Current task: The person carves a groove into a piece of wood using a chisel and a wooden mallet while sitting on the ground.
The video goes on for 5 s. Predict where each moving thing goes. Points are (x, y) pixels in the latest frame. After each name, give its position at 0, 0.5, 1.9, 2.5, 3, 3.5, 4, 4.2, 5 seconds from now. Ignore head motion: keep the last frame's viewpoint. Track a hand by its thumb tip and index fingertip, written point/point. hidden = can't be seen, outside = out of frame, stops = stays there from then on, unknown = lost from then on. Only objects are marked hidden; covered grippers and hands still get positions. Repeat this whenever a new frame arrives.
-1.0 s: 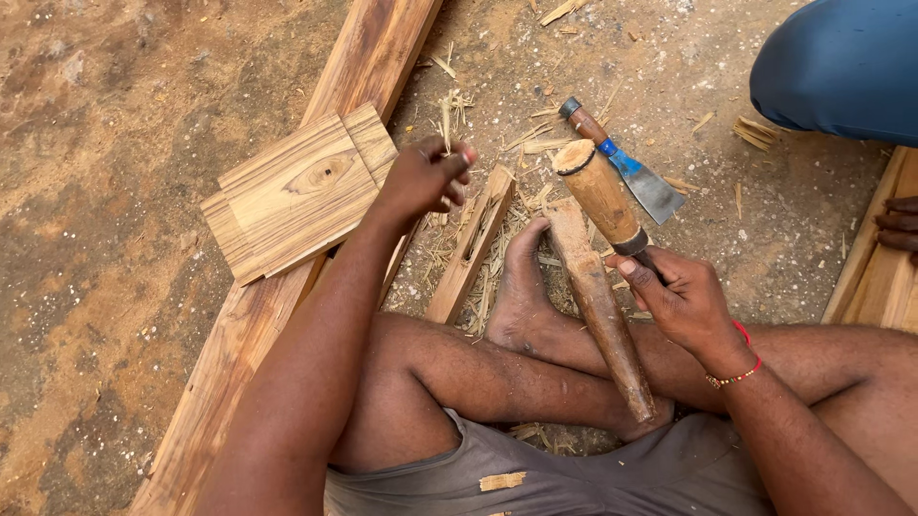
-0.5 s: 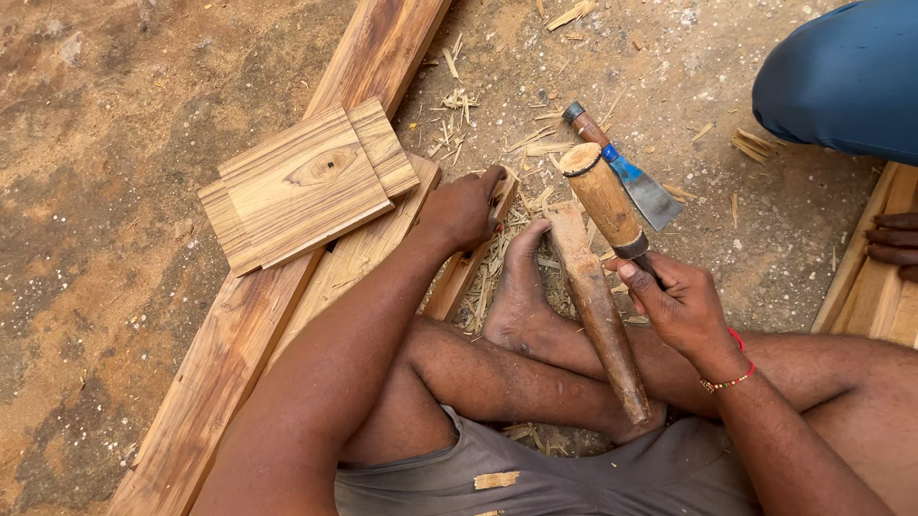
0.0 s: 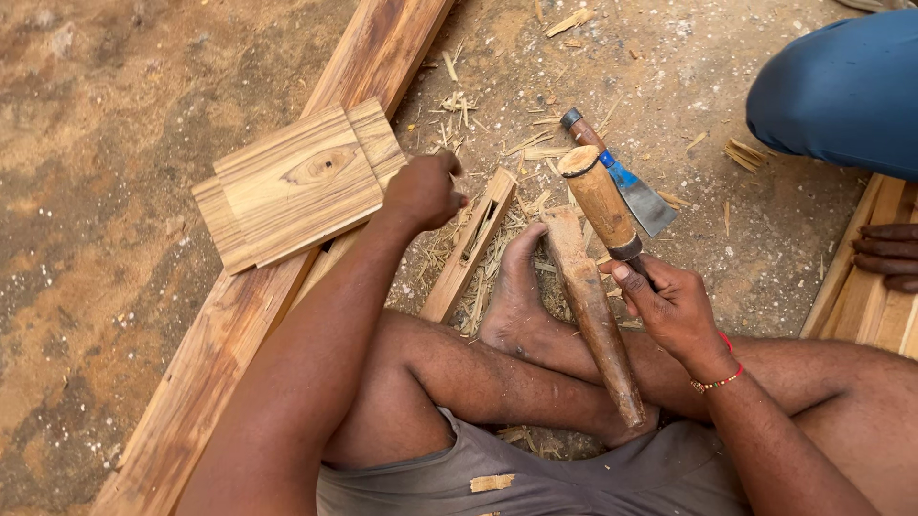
chisel with thick wooden handle: (607, 214) (606, 210) (535, 179) (517, 154) (524, 151) (529, 158) (525, 162) (529, 159) (530, 152)
left hand: (471, 195)/(455, 169) (465, 238)/(486, 215) (539, 212)/(537, 151) (520, 174)/(509, 158) (525, 170)/(514, 152) (523, 175)/(507, 153) (519, 178)/(505, 152) (519, 176)/(504, 152) (520, 169)/(501, 152)
right hand: (616, 272)/(603, 270) (615, 268)/(603, 267) (488, 266)/(483, 229) (489, 239)/(485, 189) (494, 252)/(489, 200) (498, 255)/(491, 209) (493, 255)/(487, 207) (502, 257)/(494, 214) (511, 258)/(503, 219)

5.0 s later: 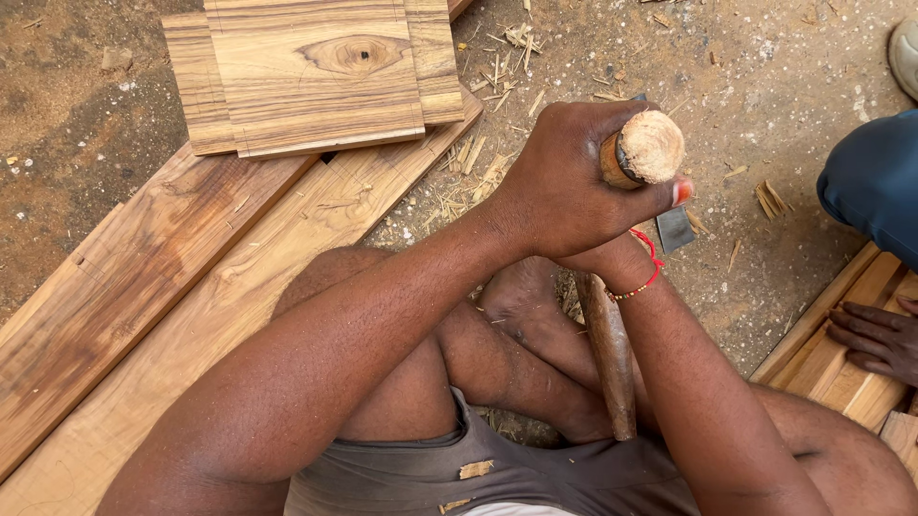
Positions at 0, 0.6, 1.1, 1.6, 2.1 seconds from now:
chisel with thick wooden handle: (635, 155) (632, 154) (591, 130) (602, 181) (589, 180)
left hand: (688, 194)/(657, 158) (680, 191)/(651, 157) (657, 182)/(643, 150) (650, 218)/(632, 189) (622, 219)/(610, 187)
right hand: (530, 247)/(534, 202) (533, 247)/(533, 209) (541, 238)/(541, 204) (598, 162)/(578, 152) (539, 149)/(547, 129)

